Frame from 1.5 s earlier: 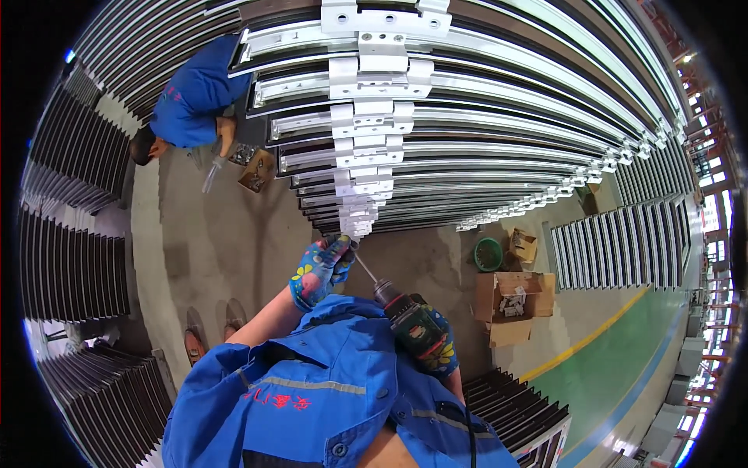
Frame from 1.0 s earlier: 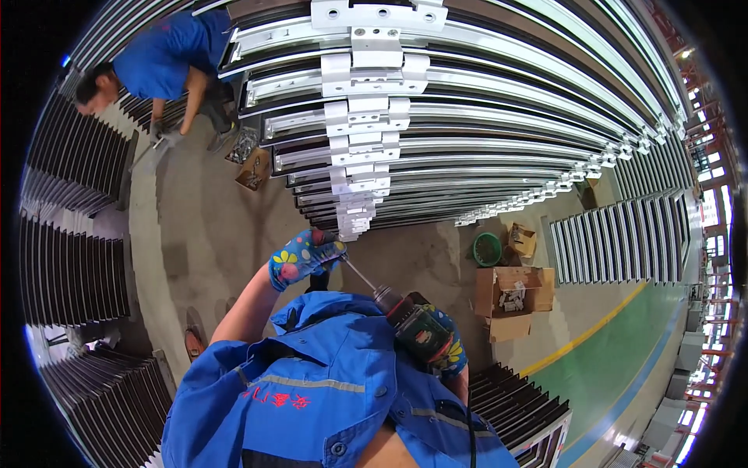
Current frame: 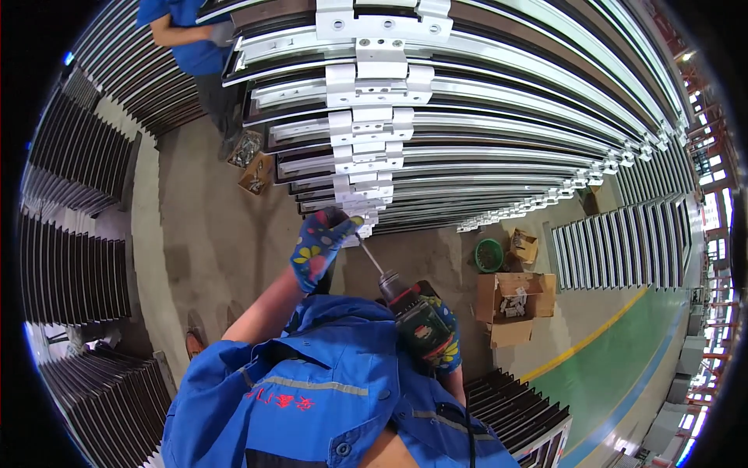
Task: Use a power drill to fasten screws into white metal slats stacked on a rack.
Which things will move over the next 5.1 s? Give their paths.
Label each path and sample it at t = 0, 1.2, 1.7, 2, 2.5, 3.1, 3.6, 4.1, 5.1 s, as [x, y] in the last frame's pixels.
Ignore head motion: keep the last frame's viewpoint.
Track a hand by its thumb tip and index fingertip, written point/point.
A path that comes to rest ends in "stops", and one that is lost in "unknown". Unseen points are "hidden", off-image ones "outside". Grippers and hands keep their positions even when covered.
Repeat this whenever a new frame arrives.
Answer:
green and black cordless drill: [417, 321] [400, 284] [401, 287] [397, 277] [405, 294] [422, 333] [413, 333] [408, 317] [407, 277]
left hand: [360, 224]/[354, 230] [363, 223]/[368, 207] [338, 267]/[347, 268] [342, 263]/[351, 264] [338, 244]/[346, 243] [360, 242]/[363, 253] [352, 246]/[356, 254] [345, 252]/[354, 258] [361, 201]/[360, 211]
right hand: [406, 325]/[409, 308] [380, 289]/[384, 275] [381, 293]/[388, 276] [379, 290]/[388, 268] [398, 296]/[400, 281] [417, 344]/[418, 329] [416, 337]/[413, 319] [383, 330]/[385, 323] [386, 275]/[397, 259]

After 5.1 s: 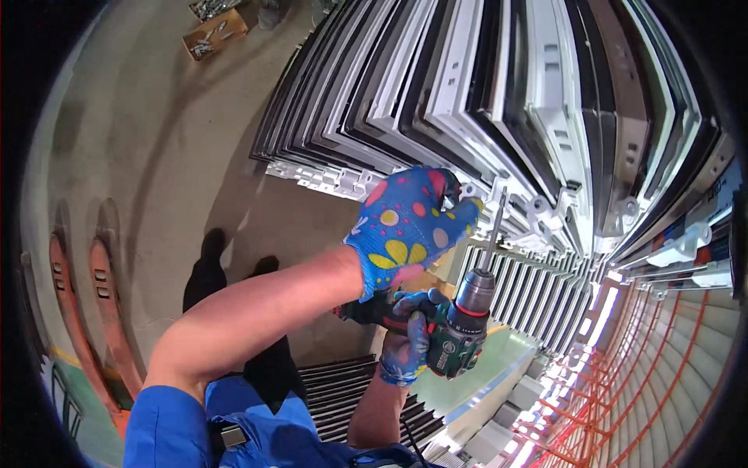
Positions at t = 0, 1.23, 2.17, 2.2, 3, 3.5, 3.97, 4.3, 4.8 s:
green and black cordless drill: [456, 330] [469, 334] [468, 336] [467, 336] [475, 345] [467, 346] [471, 347] stops
left hand: [471, 210]/[441, 211] [472, 210]/[450, 219] [471, 211]/[446, 212] [471, 211]/[446, 212] [467, 210]/[443, 215] [474, 216]/[446, 222] [473, 212]/[446, 225] [472, 212]/[447, 218] [471, 213]/[475, 188]
right hand: [418, 312]/[438, 292] [428, 312]/[448, 293] [429, 316]/[440, 300] [430, 319]/[442, 301] [432, 329]/[451, 305] [423, 330]/[443, 307] [429, 329]/[448, 308] [430, 331]/[449, 308] [435, 332]/[453, 308]

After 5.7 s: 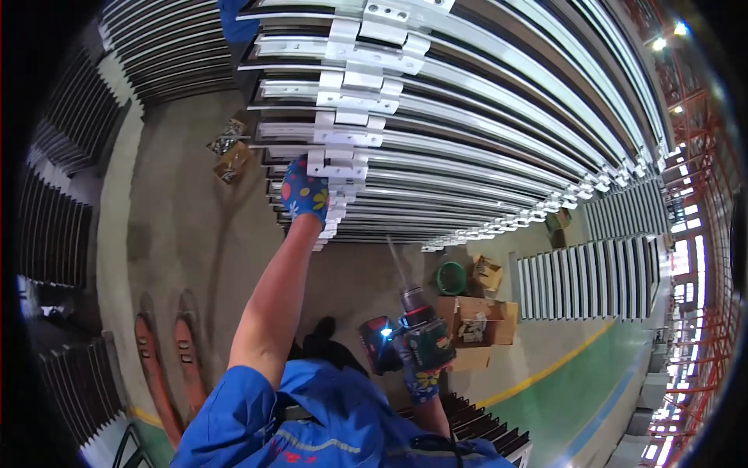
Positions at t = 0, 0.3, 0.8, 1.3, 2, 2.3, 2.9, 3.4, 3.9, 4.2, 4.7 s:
green and black cordless drill: [423, 336] [427, 346] [401, 347] [373, 326] [373, 345] [374, 345] [378, 350] [377, 357] [375, 352] stops
left hand: [323, 167]/[313, 157] [311, 163]/[305, 152] [306, 254]/[307, 270] [297, 259]/[307, 267] [295, 260]/[301, 267] [300, 264]/[305, 271] [304, 266]/[309, 277] [300, 268]/[302, 279] [304, 266]/[308, 273] [314, 261]/[316, 270] [319, 259]/[322, 268]
right hand: [396, 338]/[404, 334] [405, 346]/[412, 342] [404, 312]/[415, 306] [345, 290]/[346, 285] [359, 354]/[354, 345] [360, 359]/[357, 346] [363, 358]/[358, 352] [364, 358]/[358, 353] [362, 356]/[356, 350] stops

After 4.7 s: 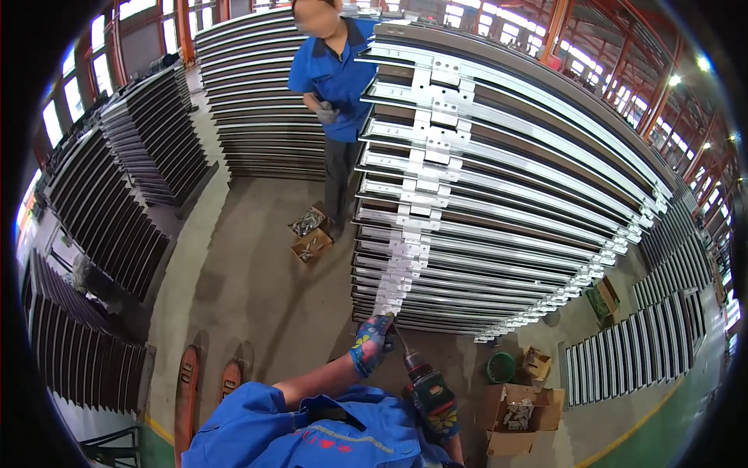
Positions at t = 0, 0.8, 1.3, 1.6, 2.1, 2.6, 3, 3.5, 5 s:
green and black cordless drill: [429, 388] [426, 391] [418, 389] [400, 384] [313, 386] [270, 391] [324, 377] [381, 373] [423, 331]
left hand: [390, 314]/[391, 322] [387, 319]/[387, 328] [372, 320]/[374, 329] [343, 326]/[347, 330] [248, 351]/[253, 357] [218, 368]/[223, 373] [252, 319]/[258, 326] [317, 298]/[322, 304] [395, 259]/[394, 261]
right hand: [415, 396]/[414, 386] [412, 401]/[411, 390] [406, 398]/[403, 389] [391, 393]/[387, 386] [313, 399]/[305, 381] [270, 404]/[263, 388] [317, 390]/[311, 377] [368, 379]/[368, 372] [403, 329]/[404, 329]

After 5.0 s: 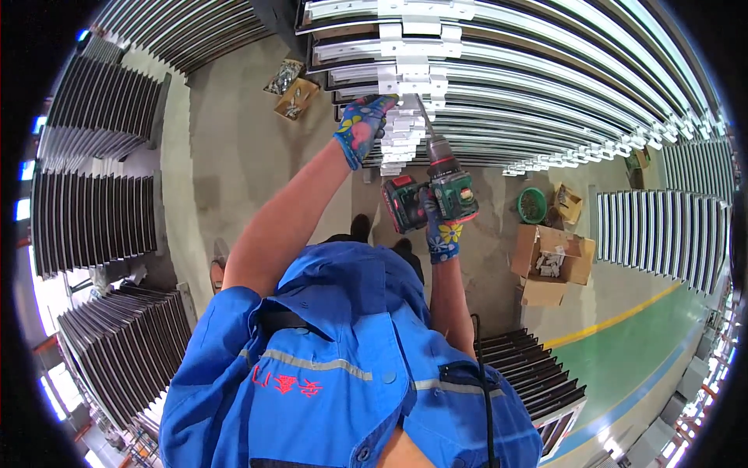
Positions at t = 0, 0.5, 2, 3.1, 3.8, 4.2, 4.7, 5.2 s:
green and black cordless drill: [449, 191] [443, 181] [467, 179] [469, 184] [452, 181] [451, 181] [450, 181] [432, 178]
left hand: [394, 101]/[393, 103] [393, 101]/[388, 105] [415, 100]/[415, 110] [413, 102]/[416, 109] [415, 106]/[414, 113] [413, 104]/[413, 111] [407, 105]/[409, 109] [391, 105]/[396, 103]
right hand: [423, 191]/[424, 190] [417, 180]/[420, 178] [437, 180]/[446, 166] [436, 184]/[451, 169] [420, 182]/[432, 167] [420, 184]/[429, 169] [423, 183]/[429, 172] [407, 184]/[412, 171]

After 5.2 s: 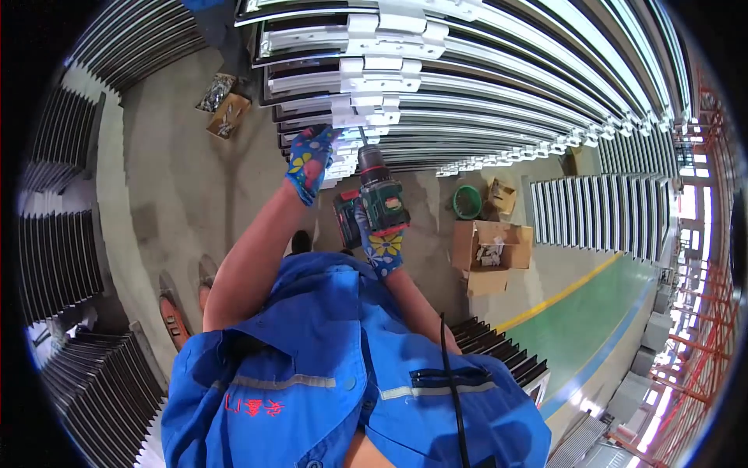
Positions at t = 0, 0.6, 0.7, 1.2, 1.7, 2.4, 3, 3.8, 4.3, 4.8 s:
green and black cordless drill: [380, 201] [373, 203] [372, 202] [370, 206] [360, 206] [394, 256] [387, 266] [380, 289] [386, 251] [385, 215]
left hand: [336, 130]/[341, 126] [335, 131]/[336, 131] [334, 130]/[334, 131] [337, 133]/[335, 134] [324, 142]/[334, 132] [320, 210]/[325, 218] [319, 205]/[319, 208] [309, 228]/[304, 238] [340, 161]/[338, 166] [368, 135]/[369, 124]
right hand: [356, 209]/[360, 195] [346, 221]/[349, 201] [348, 224]/[351, 205] [345, 223]/[348, 209] [366, 203]/[366, 201] [386, 275]/[395, 251] [381, 283]/[384, 253] [400, 281]/[401, 261] [371, 260]/[370, 247] [363, 220]/[366, 213]

